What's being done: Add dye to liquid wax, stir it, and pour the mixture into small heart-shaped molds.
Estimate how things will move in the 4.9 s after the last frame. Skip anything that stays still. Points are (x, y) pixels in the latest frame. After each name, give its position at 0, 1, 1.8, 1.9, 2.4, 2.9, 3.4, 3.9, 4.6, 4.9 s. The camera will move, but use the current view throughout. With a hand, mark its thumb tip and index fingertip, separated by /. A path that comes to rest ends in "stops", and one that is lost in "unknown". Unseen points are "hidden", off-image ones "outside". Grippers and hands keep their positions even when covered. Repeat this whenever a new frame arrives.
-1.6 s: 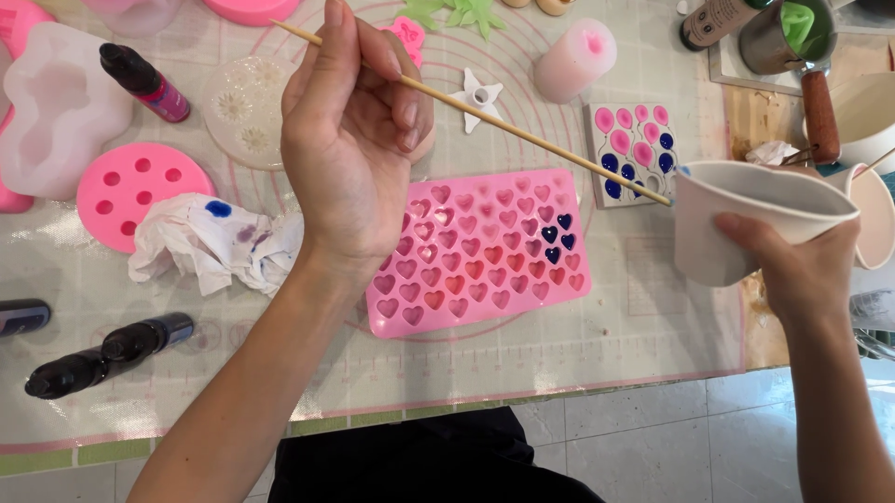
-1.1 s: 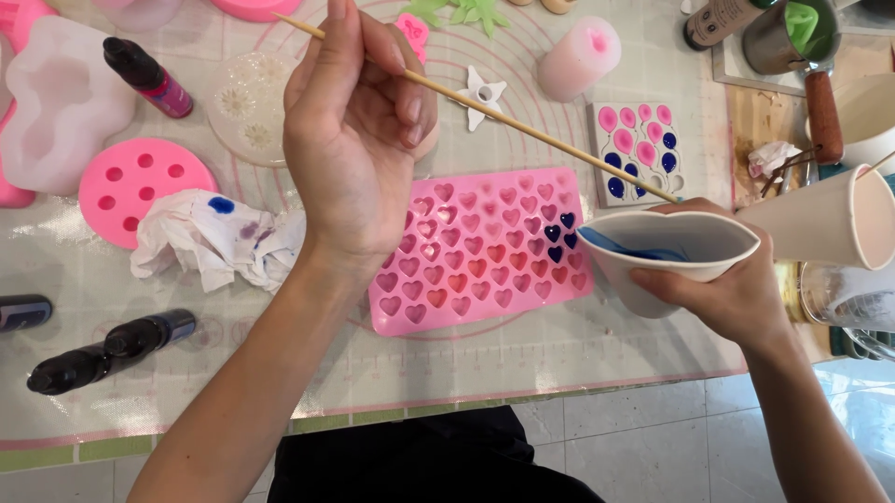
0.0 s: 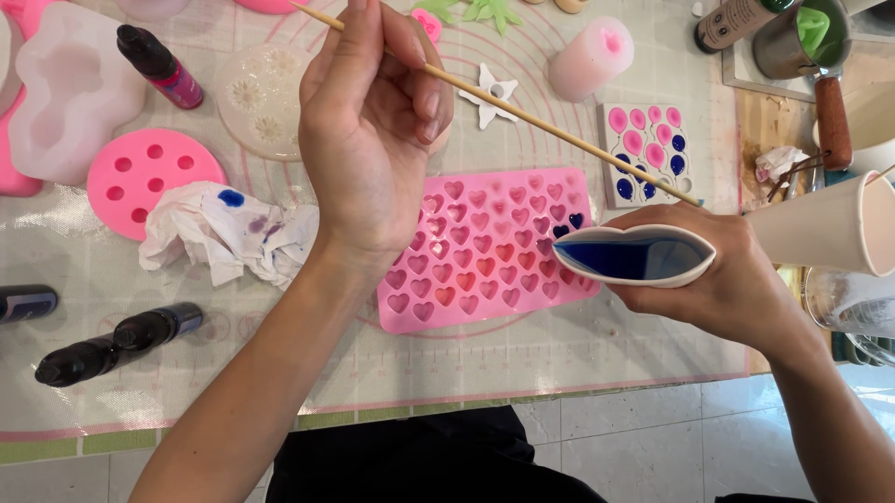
pinched white paper cup with blue wax: (635, 256) (629, 253) (629, 253) (633, 251) (661, 264) (671, 269) (661, 267) (662, 266) (665, 264) (669, 272)
right hand: (615, 295)/(612, 234) (613, 291)/(608, 236) (613, 294)/(607, 233) (615, 294)/(608, 235) (637, 298)/(633, 239) (654, 309)/(651, 249) (648, 308)/(643, 245) (648, 306)/(645, 244) (648, 303)/(642, 247) (648, 310)/(643, 252)

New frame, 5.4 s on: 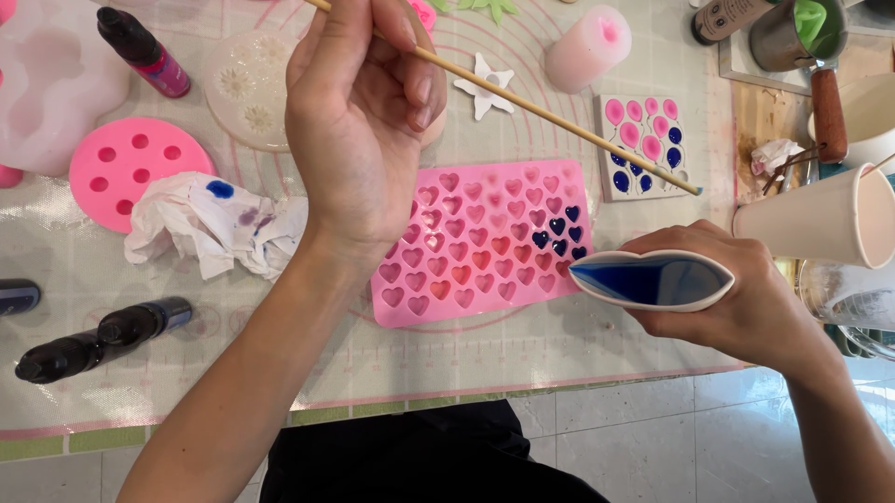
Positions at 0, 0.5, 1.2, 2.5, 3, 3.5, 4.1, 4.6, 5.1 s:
pinched white paper cup with blue wax: (652, 279) (647, 280) (646, 278) (655, 276) (635, 271) (629, 269) (628, 269) (642, 275) (692, 314)
right hand: (636, 322)/(630, 258) (633, 324)/(628, 260) (634, 321)/(627, 258) (632, 312)/(630, 248) (621, 312)/(613, 251) (618, 315)/(607, 250) (616, 316)/(604, 251) (622, 314)/(618, 253) (661, 356)/(665, 280)

